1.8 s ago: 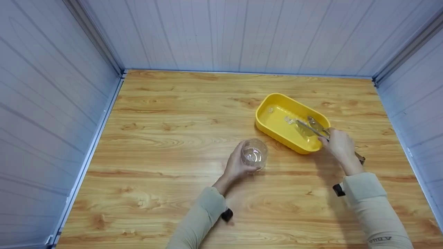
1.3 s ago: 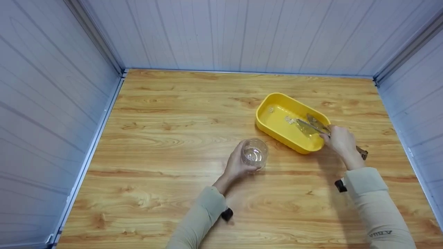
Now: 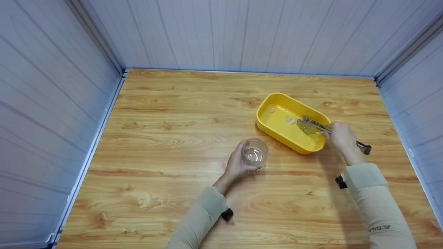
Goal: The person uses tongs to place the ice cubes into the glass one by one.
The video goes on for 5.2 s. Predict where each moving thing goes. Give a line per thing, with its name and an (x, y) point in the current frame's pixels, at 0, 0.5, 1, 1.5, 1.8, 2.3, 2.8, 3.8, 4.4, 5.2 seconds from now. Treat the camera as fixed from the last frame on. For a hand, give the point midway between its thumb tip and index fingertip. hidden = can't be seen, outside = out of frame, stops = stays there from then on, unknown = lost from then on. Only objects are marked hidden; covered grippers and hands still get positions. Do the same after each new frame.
metal tongs: (327, 130) (328, 131) (328, 132) (329, 133) (330, 133) (331, 134) (331, 135) (330, 137) (327, 138) (315, 141)
right hand: (322, 130) (322, 129) (323, 131) (324, 131) (324, 131) (324, 131) (323, 132) (321, 131) (318, 133) (307, 137)

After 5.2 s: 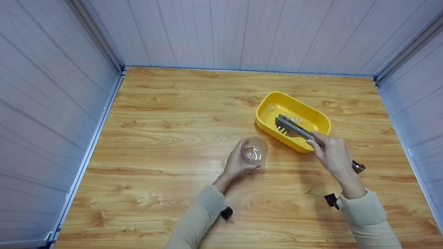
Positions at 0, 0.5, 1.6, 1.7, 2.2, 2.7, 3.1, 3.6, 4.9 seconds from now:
metal tongs: (315, 140) (306, 144) (294, 152) (294, 153) (293, 153) (293, 153) (294, 151) (302, 149) (322, 142)
right hand: (306, 136) (298, 141) (285, 150) (285, 150) (284, 151) (285, 150) (288, 149) (295, 146) (315, 138)

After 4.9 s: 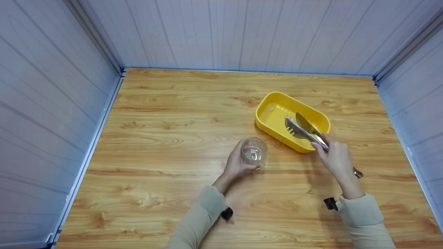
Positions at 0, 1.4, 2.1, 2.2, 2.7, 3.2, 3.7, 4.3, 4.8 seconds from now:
metal tongs: (321, 142) (327, 138) (325, 132) (325, 131) (323, 128) stops
right hand: (315, 138) (320, 135) (320, 129) stops

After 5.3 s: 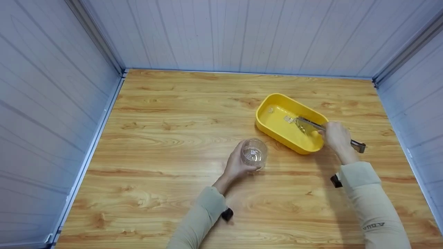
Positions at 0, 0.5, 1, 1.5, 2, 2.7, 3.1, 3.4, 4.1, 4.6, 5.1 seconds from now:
metal tongs: (323, 129) (326, 129) (328, 132) (328, 135) (330, 137) (329, 138) (326, 140) (321, 143) (310, 149) (304, 155) (301, 156)
clear ice cube: (296, 120) (296, 120) (297, 120) (295, 122) (294, 121) (290, 119) (284, 120) (278, 122) (265, 131) (260, 137) (257, 141)
right hand: (319, 130) (320, 130) (321, 129) (320, 133) (319, 134) (319, 134) (315, 136) (311, 138) (301, 146) (294, 152) (292, 154)

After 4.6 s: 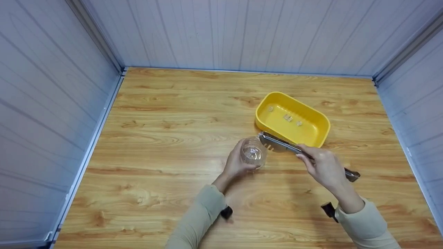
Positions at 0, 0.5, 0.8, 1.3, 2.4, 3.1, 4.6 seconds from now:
metal tongs: (304, 154) (301, 155) (300, 155) (301, 155) (311, 150) (321, 144) (323, 136)
clear ice cube: (260, 136) (257, 140) (257, 140) (255, 153) hidden hidden hidden
right hand: (294, 150) (291, 153) (291, 153) (290, 153) (302, 145) (313, 138) (320, 135)

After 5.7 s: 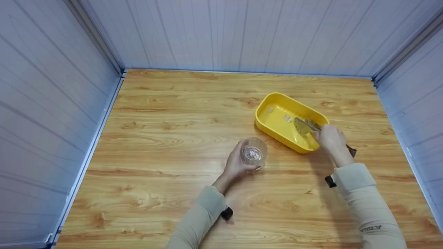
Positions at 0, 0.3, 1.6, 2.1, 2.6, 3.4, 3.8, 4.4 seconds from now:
metal tongs: (320, 131) (319, 129) (318, 130) (319, 130) (321, 132) (326, 136) (327, 138) (322, 141)

